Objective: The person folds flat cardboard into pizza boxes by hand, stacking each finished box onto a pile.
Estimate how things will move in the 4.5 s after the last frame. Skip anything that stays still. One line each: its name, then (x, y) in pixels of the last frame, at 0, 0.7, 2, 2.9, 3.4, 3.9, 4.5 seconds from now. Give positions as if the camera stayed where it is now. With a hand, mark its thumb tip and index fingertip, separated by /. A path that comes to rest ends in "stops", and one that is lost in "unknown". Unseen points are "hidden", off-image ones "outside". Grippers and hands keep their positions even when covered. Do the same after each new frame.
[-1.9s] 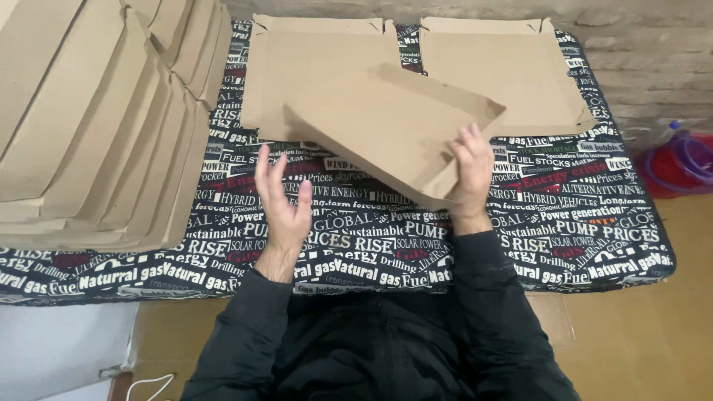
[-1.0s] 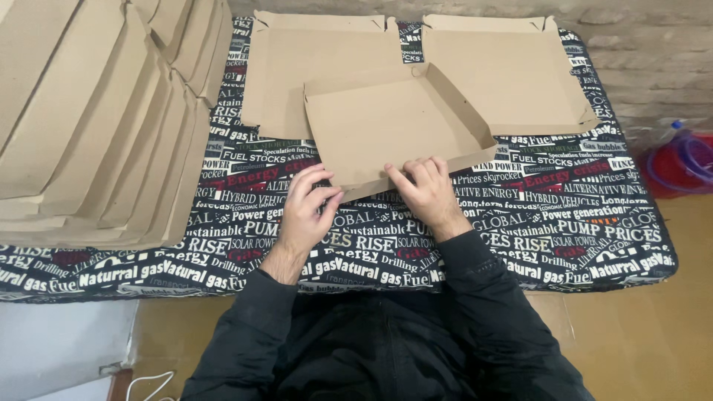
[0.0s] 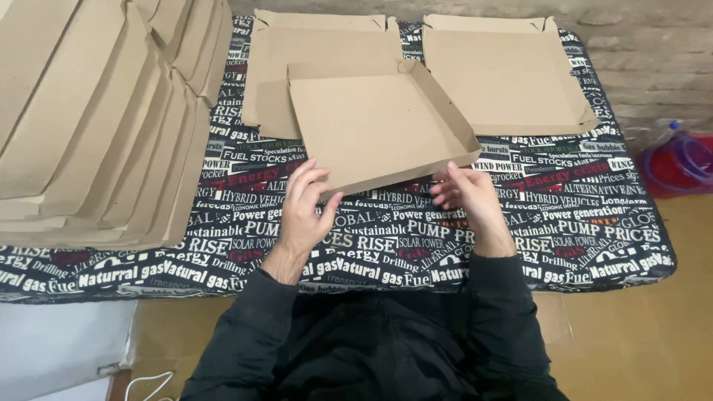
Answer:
brown cardboard pizza box base: (377, 128) (325, 119) stops
brown cardboard pizza box lid: (505, 75) (503, 74) (502, 77) (509, 156) (512, 151) (502, 151) (504, 148)
left hand: (341, 191)/(330, 190) (256, 177)/(259, 166) (264, 184)/(264, 177) (421, 212)/(428, 194) (433, 197)/(434, 194) (432, 196)/(436, 193) (418, 204)/(420, 202)
right hand: (450, 162)/(437, 175) (464, 134)/(470, 123) (503, 79)/(504, 75) (468, 209)/(468, 208) (486, 209)/(493, 192) (483, 207)/(487, 207) (475, 207)/(476, 204)

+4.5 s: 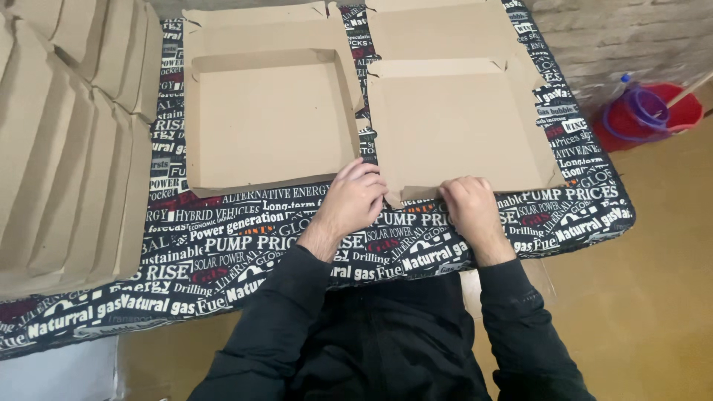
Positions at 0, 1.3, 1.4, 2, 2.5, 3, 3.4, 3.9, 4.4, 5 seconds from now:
brown cardboard pizza box lid: (457, 129) (456, 127) (457, 126) (487, 152) (459, 134) (461, 134) (457, 134) (464, 152) (466, 139) (460, 135)
left hand: (383, 196)/(385, 193) (385, 179)/(384, 177) (370, 172)/(370, 172) (359, 174)/(348, 136) (390, 189)/(382, 184) (393, 193)/(389, 189) (393, 189)/(384, 182) (366, 184)/(361, 179) (383, 196)/(381, 158) (385, 198)/(376, 199)
right hand: (440, 190)/(441, 187) (501, 196)/(555, 178) (569, 218)/(606, 184) (539, 184)/(557, 181) (463, 189)/(461, 170) (459, 189)/(452, 177) (476, 177)/(514, 163) (527, 173)/(562, 163) (479, 182)/(463, 176) (471, 182)/(459, 172)

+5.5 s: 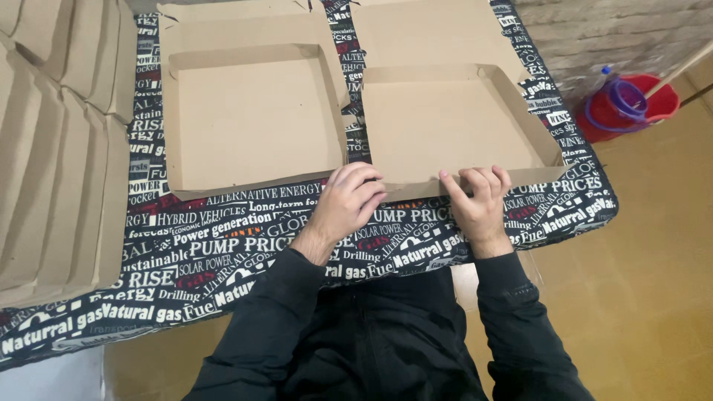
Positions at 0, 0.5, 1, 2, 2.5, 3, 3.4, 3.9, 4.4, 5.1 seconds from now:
brown cardboard pizza box lid: (455, 130) (446, 127) (438, 154) (451, 128) (448, 128) (449, 128) (441, 126) (466, 100) (445, 33) (245, 3)
left hand: (384, 193)/(385, 189) (389, 193)/(382, 184) (337, 176)/(335, 173) (388, 189)/(384, 186) (380, 186)/(376, 182) (384, 188)/(381, 181) (386, 187)/(380, 182) (398, 199)/(394, 188) (226, 202)/(210, 184) (220, 198)/(213, 198)
right hand: (458, 181)/(443, 173) (458, 176)/(468, 165) (513, 163)/(531, 150) (451, 186)/(437, 180) (451, 184)/(439, 177) (444, 186)/(438, 182) (450, 203)/(447, 213) (486, 161)/(491, 152) (520, 31)/(554, 16) (293, 52)/(293, 14)

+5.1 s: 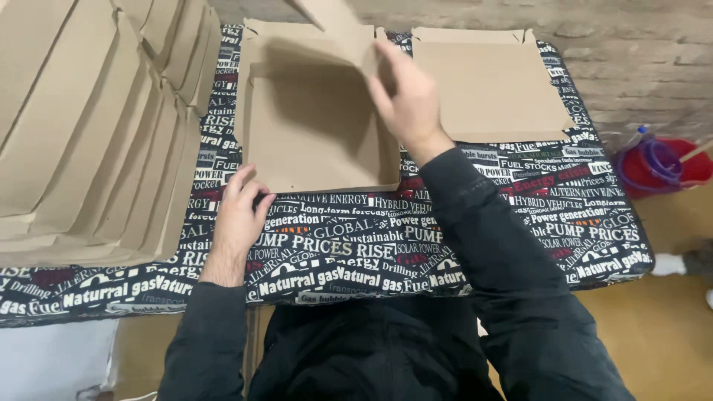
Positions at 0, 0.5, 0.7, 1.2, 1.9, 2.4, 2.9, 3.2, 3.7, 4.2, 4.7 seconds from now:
brown cardboard pizza box lid: (340, 28) (309, 100) (309, 112) (317, 124) (318, 127) (320, 130) (331, 121) (335, 140) (332, 166) (335, 163) (319, 161)
left hand: (273, 196)/(266, 194) (264, 194)/(235, 169) (267, 195)/(219, 166) (275, 203)/(228, 164) (263, 187)/(235, 166) (254, 185)/(236, 166) (253, 187)/(230, 170) (240, 188)/(236, 170) (225, 198)/(224, 180) (219, 176)/(221, 170) (225, 152)/(194, 158)
right hand: (371, 74)/(380, 42) (305, 153)/(296, 140) (313, 170)/(306, 160) (321, 204)/(308, 187) (385, 152)/(394, 167) (384, 171)/(392, 181) (393, 182)/(391, 161) (423, 157)/(421, 148) (432, 152)/(431, 153) (452, 147)/(437, 156) (439, 162)/(441, 157)

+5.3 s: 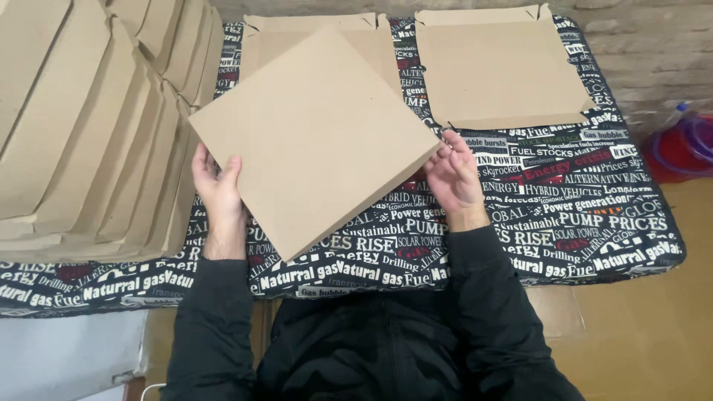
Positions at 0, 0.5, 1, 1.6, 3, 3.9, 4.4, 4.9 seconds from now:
brown cardboard pizza box lid: (315, 138) (307, 136) (335, 145) (256, 154) outside outside stops
flat brown cardboard box blank: (278, 40) (278, 40) (278, 40) (278, 40) (278, 40) (317, 82) (321, 74) (328, 90)
left hand: (236, 155)/(199, 144) (235, 159)/(193, 145) (267, 177)/(263, 169) (161, 227)/(146, 199) outside (337, 144)/(341, 141) (350, 125)/(353, 126) (354, 138)/(355, 131)
right hand: (450, 152)/(448, 134) (430, 146)/(432, 141) (457, 138)/(457, 141) (464, 137)/(452, 146) (437, 149)/(435, 153) (436, 148)/(432, 159) (435, 147)/(432, 157) (423, 154)/(437, 137)

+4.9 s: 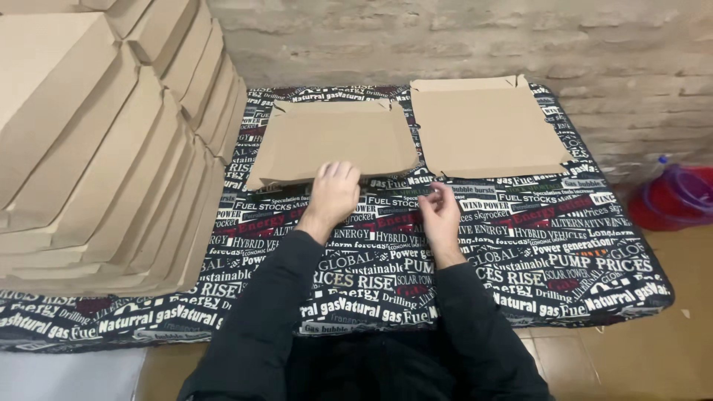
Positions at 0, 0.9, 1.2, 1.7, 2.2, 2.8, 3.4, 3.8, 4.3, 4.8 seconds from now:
flat brown cardboard box blank: (334, 141) (335, 187) (337, 184) (339, 182) (340, 185) (362, 178) (361, 177) (361, 177) (357, 175) (337, 179)
left hand: (356, 182)/(357, 176) (340, 259)/(332, 262) (343, 255)/(338, 255) (353, 257)/(346, 239) (280, 232)/(278, 234) (294, 259)/(290, 219) (305, 238)/(304, 237) (313, 237)/(312, 236) (320, 232)/(315, 229) (261, 223)/(260, 225)
right hand: (419, 197)/(431, 182) (363, 255)/(366, 215) (361, 256)/(364, 220) (355, 251)/(359, 223) (398, 206)/(440, 168) (383, 216)/(371, 205) (374, 220)/(365, 210) (375, 222)/(362, 212) (374, 227)/(364, 210) (413, 234)/(461, 166)

